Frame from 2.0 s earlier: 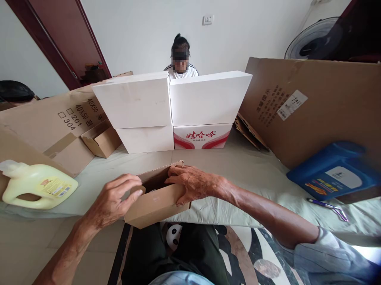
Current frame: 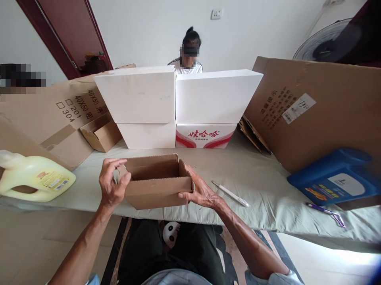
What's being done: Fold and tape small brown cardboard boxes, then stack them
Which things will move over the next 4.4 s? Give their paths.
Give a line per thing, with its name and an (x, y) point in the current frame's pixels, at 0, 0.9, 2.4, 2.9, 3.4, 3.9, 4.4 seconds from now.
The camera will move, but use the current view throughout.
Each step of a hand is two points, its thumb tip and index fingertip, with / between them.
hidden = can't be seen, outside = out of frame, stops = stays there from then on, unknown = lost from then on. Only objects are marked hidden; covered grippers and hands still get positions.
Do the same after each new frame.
small brown cardboard box: (156, 183) (173, 166) (173, 160) (205, 149) (209, 159) (213, 169) (183, 166)
left hand: (130, 173)/(128, 164) (151, 169)/(152, 152) (176, 193)/(180, 198) (157, 174)/(154, 169) (191, 195)/(199, 165) (195, 174)/(209, 164) (167, 165)/(167, 160)
right hand: (178, 196)/(177, 163) (195, 162)/(188, 162) (199, 160)/(193, 160) (198, 164)/(195, 167) unknown

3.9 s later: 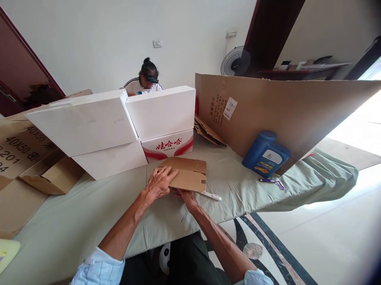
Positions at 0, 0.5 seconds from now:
small brown cardboard box: (182, 174) (153, 181)
left hand: (166, 185)/(177, 170) (133, 187)/(136, 180)
right hand: (175, 185)/(179, 179) (180, 180)/(180, 168)

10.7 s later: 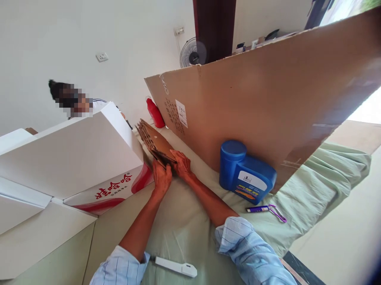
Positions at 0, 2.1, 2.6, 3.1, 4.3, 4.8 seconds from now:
right hand: (172, 162)/(167, 150) (170, 160)/(169, 147) (166, 164)/(170, 157) (158, 277)/(157, 257) unknown

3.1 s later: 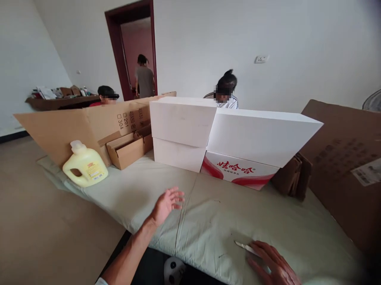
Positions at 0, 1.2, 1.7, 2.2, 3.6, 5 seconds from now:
small brown cardboard box: (126, 150) (126, 150) (127, 149) (162, 188) (178, 205) (189, 211)
white utility knife: (250, 249) (250, 249) (250, 249) (250, 249) (250, 249) (208, 216)
left hand: (170, 188)/(181, 189) (130, 177)/(126, 166) (126, 145)/(123, 141) (143, 194)/(142, 200) (154, 218)/(156, 179) (163, 223)/(163, 185)

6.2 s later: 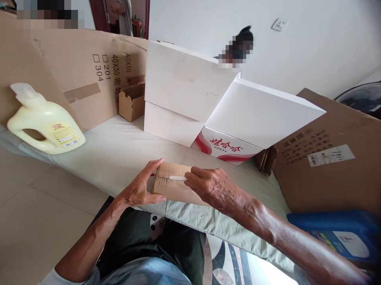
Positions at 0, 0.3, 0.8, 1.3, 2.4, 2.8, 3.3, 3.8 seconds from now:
small brown cardboard box: (180, 183) (184, 181) (185, 184) (185, 182) (189, 182) (192, 184) (189, 183) (182, 183)
white utility knife: (179, 178) (220, 180) (256, 186) (230, 202) (305, 232) stops
left hand: (162, 196)/(164, 159) (159, 191)/(161, 157) (159, 194)/(163, 170) (163, 188)/(167, 173) (169, 172)/(165, 179) (168, 178)/(171, 185) (171, 197)/(164, 200) (158, 193)/(170, 187)
right hand: (186, 179)/(194, 186) (227, 181)/(232, 190) (254, 191)/(246, 189) (227, 199)/(224, 191) (215, 170)/(206, 162) (213, 166)/(205, 164) (202, 150)/(207, 160) (200, 157)/(204, 165)

